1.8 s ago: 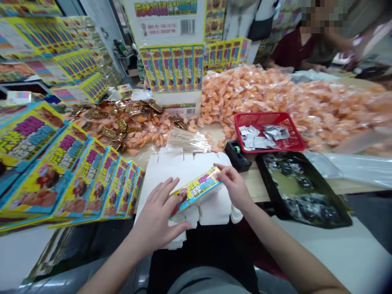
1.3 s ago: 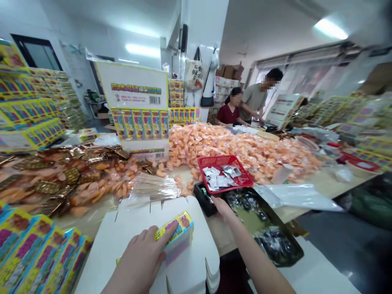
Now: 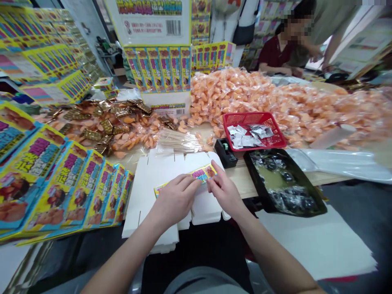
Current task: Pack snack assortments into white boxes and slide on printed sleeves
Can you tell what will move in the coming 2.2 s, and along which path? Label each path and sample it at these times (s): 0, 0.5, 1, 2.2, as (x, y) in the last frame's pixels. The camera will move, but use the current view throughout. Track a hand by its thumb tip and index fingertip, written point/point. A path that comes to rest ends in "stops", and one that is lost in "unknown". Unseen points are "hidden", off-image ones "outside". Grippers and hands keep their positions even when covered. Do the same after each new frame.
left hand: (194, 190)/(204, 181) (207, 181)/(201, 175) (183, 195)/(185, 170) (169, 202)/(174, 193)
right hand: (207, 180)/(209, 160) (210, 188)/(216, 167) (233, 150)/(234, 152) (179, 189)/(187, 169)

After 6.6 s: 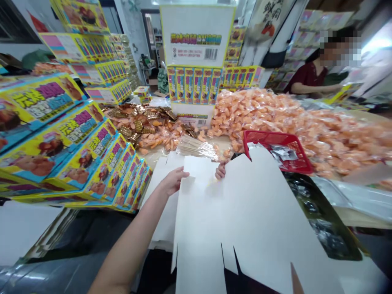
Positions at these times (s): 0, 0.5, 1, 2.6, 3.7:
yellow printed snack box with white interior: (236, 220) (209, 208) (216, 196) (203, 199) (207, 186)
left hand: (191, 172)/(190, 166) (186, 166)/(187, 172) (192, 178)/(189, 175) (187, 221)/(192, 216) (194, 209)/(193, 209)

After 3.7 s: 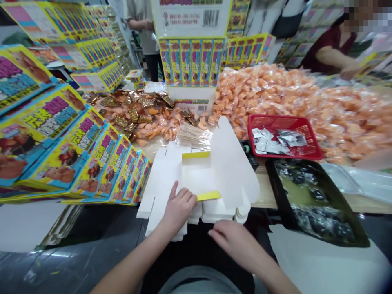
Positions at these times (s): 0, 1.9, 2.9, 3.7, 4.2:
yellow printed snack box with white interior: (208, 176) (193, 176) (199, 173) (202, 172) (202, 172)
small foil tray: hidden hidden hidden (231, 202) (192, 174)
left hand: (195, 200)/(194, 199) (199, 203)/(206, 196) (192, 197)/(199, 195) (216, 213)/(216, 188) (202, 196)/(201, 190)

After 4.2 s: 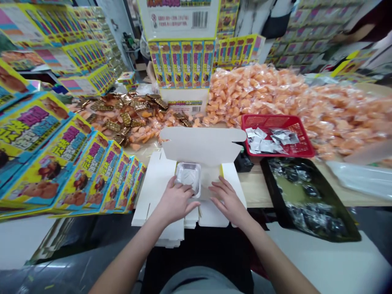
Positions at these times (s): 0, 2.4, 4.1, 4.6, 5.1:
wrapped orange candy: hidden (171, 141) hidden (144, 121) (143, 182)
wrapped orange candy: hidden hidden hidden (297, 167) (210, 191)
brown and gold sauce sachet: hidden (184, 116) (184, 116) (277, 146) (192, 186)
left hand: (198, 201)/(197, 194) (172, 137)/(173, 139) unknown
right hand: (212, 197)/(208, 189) (203, 123)/(200, 120) (195, 110)/(190, 108) (294, 145)/(289, 144) (194, 183)/(191, 179)

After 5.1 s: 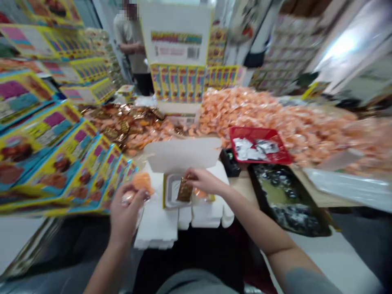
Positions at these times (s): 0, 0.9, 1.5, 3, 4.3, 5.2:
wrapped orange candy: (140, 183) (164, 196) (161, 192) (176, 188) hidden hidden
brown and gold sauce sachet: (185, 189) (179, 195) stops
dark candy in clear wrapper: hidden hidden hidden hidden (263, 193) (198, 199)
left hand: (141, 192)/(133, 190) (174, 191)/(170, 185) (169, 193)/(163, 186) (186, 208)/(182, 192) (198, 194)/(196, 187) (201, 185)/(203, 187)
right hand: (186, 185)/(184, 182) (187, 179)/(187, 182) (182, 182)/(181, 176) (198, 196)/(194, 189) (262, 196)/(259, 188) (215, 193)/(213, 188)

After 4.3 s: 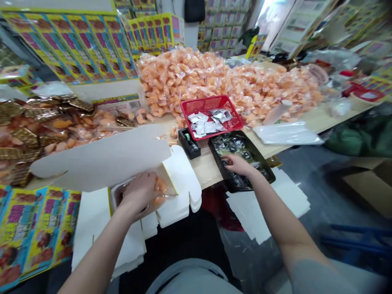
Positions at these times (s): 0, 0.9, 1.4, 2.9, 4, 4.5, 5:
yellow printed snack box with white interior: (135, 184) (135, 184) (137, 185) (143, 190) (139, 182) (143, 181) (149, 192)
small foil tray: (126, 198) (126, 198) (132, 199) (134, 201) (135, 194) (136, 194) hidden
wrapped orange candy: (159, 189) (167, 183) (159, 177) (159, 182) (159, 182) (159, 182) hidden
dark candy in clear wrapper: (227, 161) (161, 195) hidden (157, 196) (157, 196) (157, 196) hidden
small silver sachet: hidden hidden hidden (227, 123) hidden (162, 176) hidden
left hand: (160, 189)/(158, 182) (157, 182)/(161, 181) (134, 216)/(133, 201) (130, 219)/(132, 205) (147, 211)/(143, 195) (99, 172)/(92, 178) (128, 219)/(121, 193)
right hand: (226, 165)/(222, 158) (176, 183)/(173, 177) (154, 207)/(148, 194) (230, 121)/(231, 123) (157, 194)/(145, 187) (169, 149)/(170, 142) (177, 192)/(171, 174)

